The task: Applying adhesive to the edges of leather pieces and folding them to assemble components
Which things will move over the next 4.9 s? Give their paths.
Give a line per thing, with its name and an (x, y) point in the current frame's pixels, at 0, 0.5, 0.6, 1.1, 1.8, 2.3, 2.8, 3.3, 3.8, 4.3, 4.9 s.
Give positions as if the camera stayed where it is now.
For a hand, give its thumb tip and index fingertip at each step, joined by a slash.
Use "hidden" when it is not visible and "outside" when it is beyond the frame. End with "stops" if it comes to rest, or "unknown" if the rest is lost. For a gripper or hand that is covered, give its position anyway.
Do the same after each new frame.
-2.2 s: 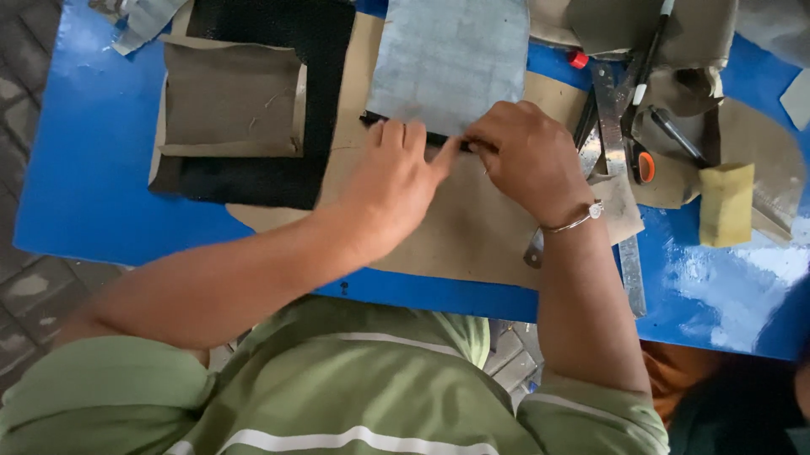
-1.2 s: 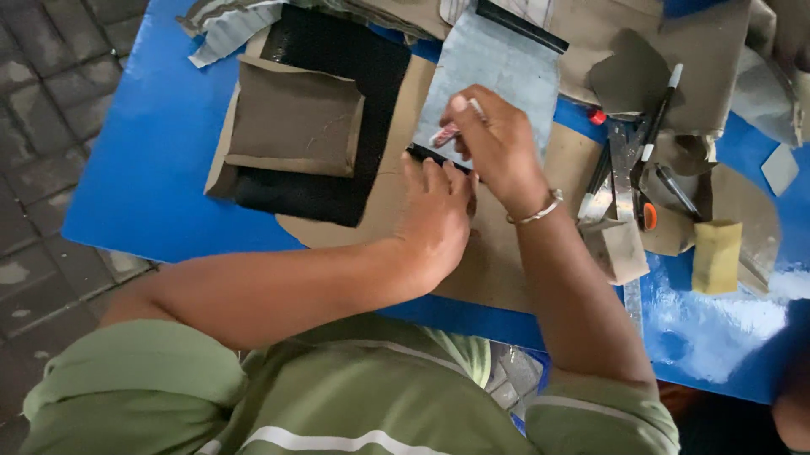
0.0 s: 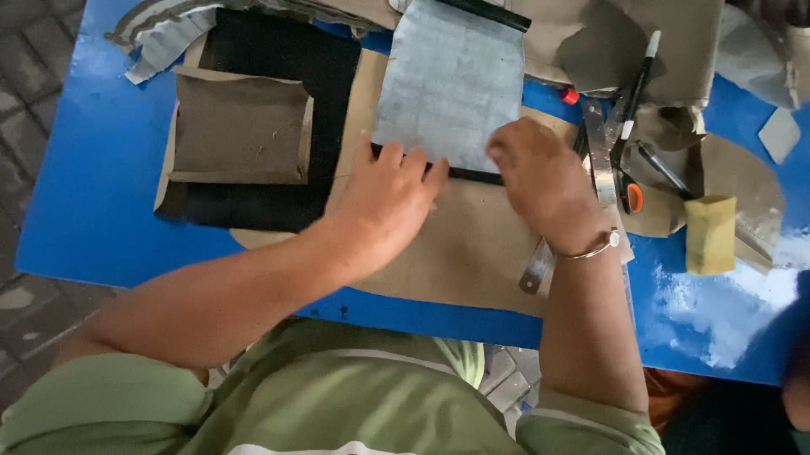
small white glue tube: hidden hidden hidden hidden hidden hidden hidden (453, 127) (413, 110) (513, 148) (454, 124)
left hand: (431, 205)/(439, 167) (416, 180)/(412, 175) (419, 178)/(414, 176) (424, 157)/(412, 168) (406, 155)/(413, 162) (436, 171)/(430, 168) (452, 224)/(453, 168) (455, 228)/(440, 160) (445, 212)/(427, 163) (452, 225)/(440, 167) (449, 224)/(440, 166)
right hand: (489, 147)/(493, 150) (466, 191)/(470, 180) (465, 188)/(472, 182) (467, 180)/(471, 172) (476, 171)/(471, 166) (479, 157)/(472, 159) (491, 130)/(479, 94) (440, 120)/(438, 108) (390, 105)/(388, 96) (501, 142)/(497, 132) (434, 121)/(433, 114)

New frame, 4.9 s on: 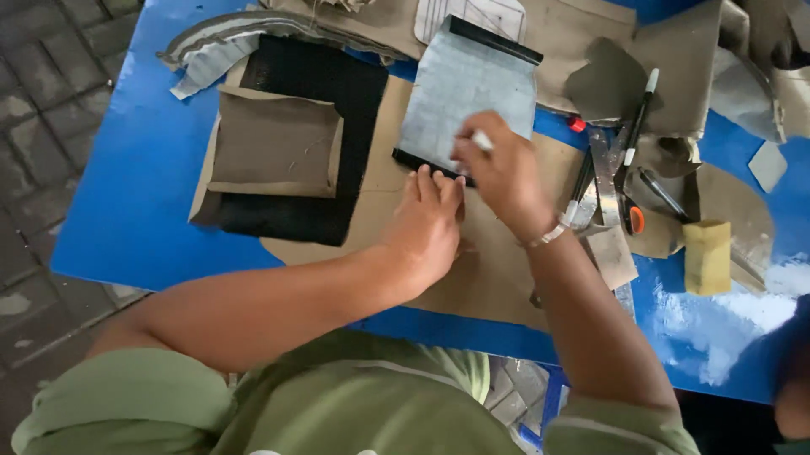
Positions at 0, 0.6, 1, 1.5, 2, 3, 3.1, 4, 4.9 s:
black leather piece with pale blue-grey backing: (468, 104) (469, 106) (475, 110) (480, 111) (467, 141) stops
small white glue tube: (476, 147) (496, 151) hidden hidden hidden hidden hidden (434, 142) (399, 140)
left hand: (463, 240)/(457, 184) (459, 236)/(456, 185) (441, 184)/(440, 181) (402, 169)/(417, 182) (430, 189)/(441, 186) (458, 203)/(461, 193) (457, 203)/(461, 190) (439, 232)/(456, 196) (452, 242)/(444, 207)
right hand: (458, 143)/(457, 137) (478, 149)/(477, 142) (532, 164)/(523, 163) (522, 189)/(507, 191) (493, 208)/(493, 206) (507, 195)/(497, 177) (518, 168)/(507, 140) (417, 138)/(422, 149) (385, 139)/(379, 135)

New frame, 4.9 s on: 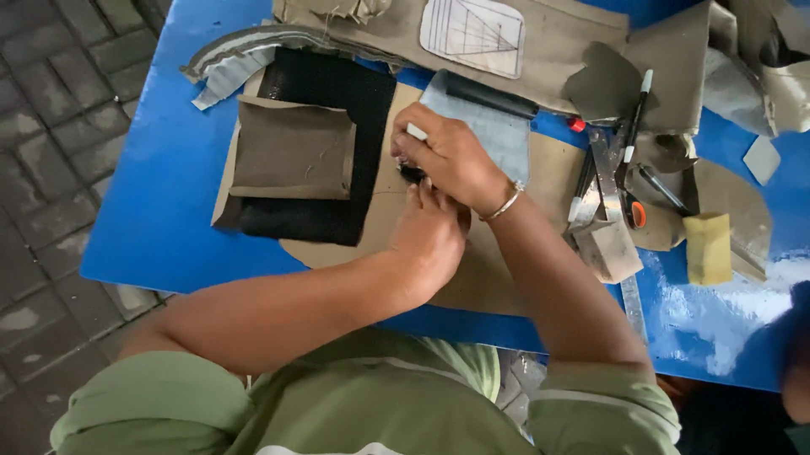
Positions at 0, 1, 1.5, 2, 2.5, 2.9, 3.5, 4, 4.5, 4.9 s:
small white glue tube: (410, 139) hidden hidden hidden hidden hidden (534, 175) (436, 139) (526, 180) (437, 146)
left hand: (461, 237)/(452, 204) (453, 189)/(454, 188) (446, 187)/(454, 191) (440, 186)/(433, 191) (452, 199)/(463, 192) (463, 234)/(474, 186) (483, 261)/(485, 198) (470, 257)/(466, 202) (478, 260)/(472, 204) (477, 268)/(464, 205)
right hand: (397, 139)/(392, 135) (502, 214)/(509, 196) (501, 212)/(505, 201) (498, 211)/(499, 199) (503, 203)/(506, 192) (503, 202)/(511, 193) (524, 172)/(520, 155) (420, 139)/(416, 131) (512, 175)/(513, 168) (419, 150)/(417, 139)

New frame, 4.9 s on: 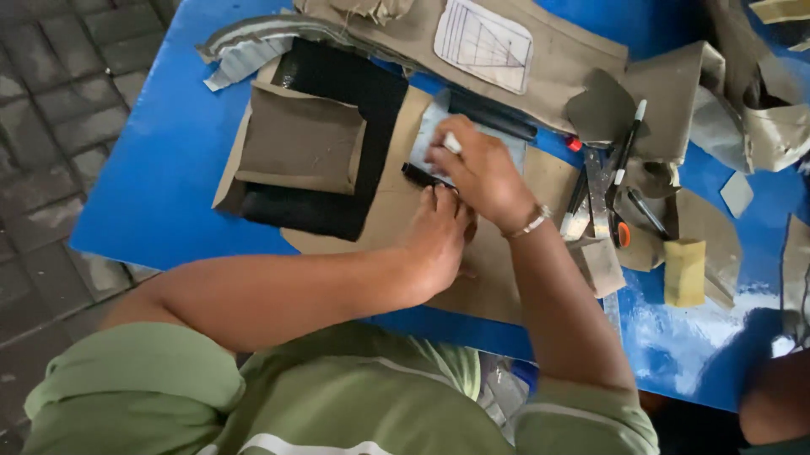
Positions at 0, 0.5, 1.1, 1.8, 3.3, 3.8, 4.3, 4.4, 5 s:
small white glue tube: (447, 149) (512, 180) hidden hidden hidden hidden (527, 163) (507, 159) (518, 161)
left hand: (471, 272)/(464, 210) (472, 263)/(475, 203) (457, 226)/(476, 201) (466, 223)/(482, 185) (455, 177)/(460, 180) (484, 244)/(482, 199) (471, 239)/(478, 194) (471, 235)/(477, 194) (470, 230)/(479, 200)
right hand: (429, 152)/(428, 140) (497, 181)/(496, 172) (495, 214)/(502, 201) (500, 193)/(504, 194) (503, 190)/(507, 188) (514, 188)/(521, 166) (512, 155)/(513, 157) (494, 149)/(498, 149) (500, 157)/(505, 157)

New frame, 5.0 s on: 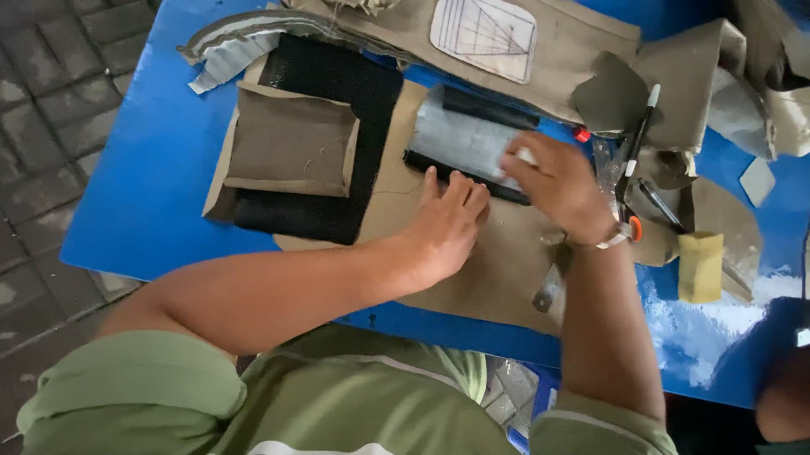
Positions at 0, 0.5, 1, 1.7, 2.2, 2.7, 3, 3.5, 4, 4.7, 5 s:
black leather piece with pale blue-grey backing: (470, 143) (470, 143) (472, 142) (476, 135) (472, 158) (471, 158) (473, 160) stops
small white glue tube: (519, 161) (440, 132) (519, 153) (509, 180) (504, 196) (507, 197) (529, 178) (504, 163) (454, 128) (557, 162) (513, 167)
left hand: (471, 231)/(480, 200) (470, 235)/(481, 208) (473, 243)/(479, 196) (475, 188)/(479, 172) (458, 187)/(459, 186) (470, 212)/(475, 199) (467, 213)/(476, 198) (459, 224)/(465, 215) (469, 205)/(470, 206) (461, 195)/(468, 193) (478, 223)/(481, 213)
right hand: (500, 157)/(506, 156) (428, 140)/(437, 138) (499, 156)/(508, 153) (502, 192)/(510, 170) (494, 211)/(504, 200) (491, 203)/(500, 200) (508, 175)/(510, 168) (484, 148)/(489, 158) (434, 130)/(443, 126) (542, 148)/(540, 152) (496, 161)/(501, 159)

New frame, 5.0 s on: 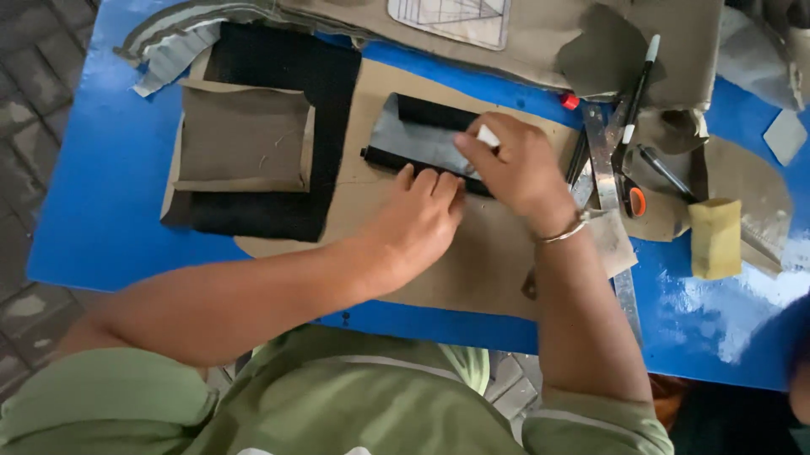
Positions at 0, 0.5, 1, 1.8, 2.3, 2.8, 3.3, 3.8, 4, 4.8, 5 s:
small white glue tube: (481, 144) (456, 139) (439, 126) (524, 151) (492, 175) (499, 168) (487, 161) (507, 126) (473, 128) (469, 137) (483, 140)
left hand: (451, 209)/(453, 198) (449, 222)/(450, 208) (440, 225)/(445, 206) (448, 234)/(454, 185) (425, 183)/(435, 176) (417, 172)/(422, 174) (437, 166)/(432, 169) (451, 216)/(444, 184) (449, 217)/(446, 188) (442, 219)/(449, 199) (440, 220)/(443, 199)
right hand: (461, 139)/(469, 136) (438, 140)/(440, 131) (415, 134)/(424, 130) (505, 154)/(506, 152) (483, 200)/(473, 173) (482, 191)/(491, 173) (479, 181)/(484, 164) (486, 127)/(485, 118) (455, 131)/(470, 133) (447, 142)/(458, 133) (469, 146)/(474, 142)

